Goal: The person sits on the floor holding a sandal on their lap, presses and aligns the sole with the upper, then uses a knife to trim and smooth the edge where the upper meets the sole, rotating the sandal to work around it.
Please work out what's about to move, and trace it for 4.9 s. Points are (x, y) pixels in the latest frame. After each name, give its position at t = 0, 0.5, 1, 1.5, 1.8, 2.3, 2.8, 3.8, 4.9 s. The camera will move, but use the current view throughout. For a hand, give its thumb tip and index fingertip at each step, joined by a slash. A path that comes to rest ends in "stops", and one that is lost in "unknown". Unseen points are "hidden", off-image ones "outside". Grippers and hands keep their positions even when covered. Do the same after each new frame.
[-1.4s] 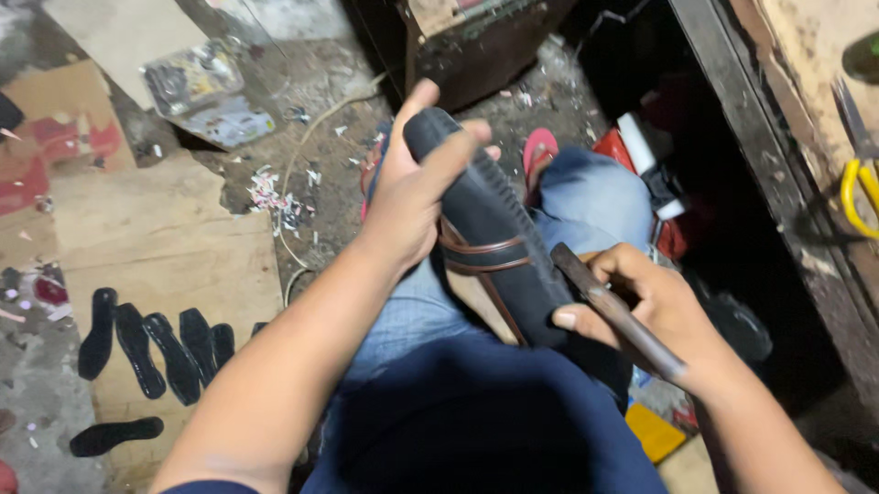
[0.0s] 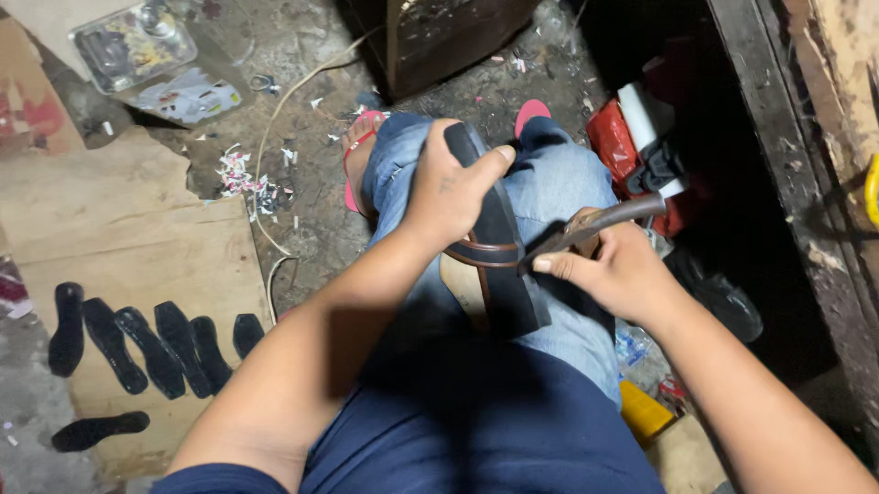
black sandal with brown strap: (492, 236) (491, 241) (468, 230) (462, 228) (448, 249) (423, 253) (435, 248) (432, 248) (407, 249)
rusty metal hammer: (593, 226) (600, 243) (576, 239) (583, 209) (568, 259) (572, 249) (564, 258) (562, 262) (496, 296)
left hand: (508, 153)/(472, 137) (497, 159)/(469, 142) (478, 108)/(463, 102) (481, 98)/(457, 98) (477, 132)/(455, 120) (500, 168)/(488, 152) (499, 168)/(488, 147) (501, 142)/(491, 153) (419, 91)/(422, 108)
right hand: (539, 265)/(563, 254) (539, 261)/(568, 259) (515, 244)/(538, 241) (523, 198)/(552, 207) (512, 252)/(541, 252) (506, 245)/(546, 245) (496, 250)/(533, 250) (494, 263)/(529, 270) (452, 283)/(483, 286)

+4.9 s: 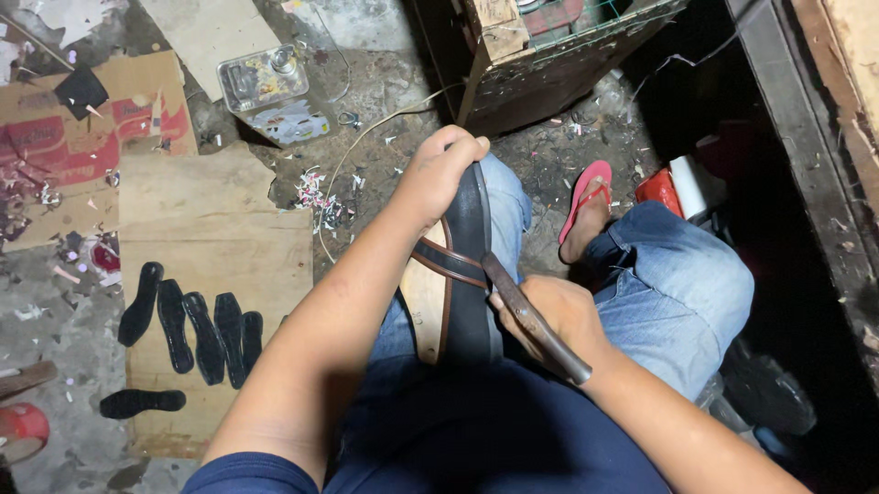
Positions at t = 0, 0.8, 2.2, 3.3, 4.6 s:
black sandal with brown strap: (457, 268) (459, 266) (496, 301) (498, 313) (499, 328)
rusty metal hammer: (533, 322) (594, 321) (674, 336) (718, 375) (712, 399)
left hand: (490, 134)/(490, 149) (461, 116)/(481, 156) (529, 149)/(552, 215) (618, 174)/(583, 264) (654, 214)/(598, 281)
right hand: (493, 303)/(522, 312) (546, 310)/(559, 310) (600, 295)/(620, 289) (617, 342)/(639, 291) (611, 338)/(610, 290)

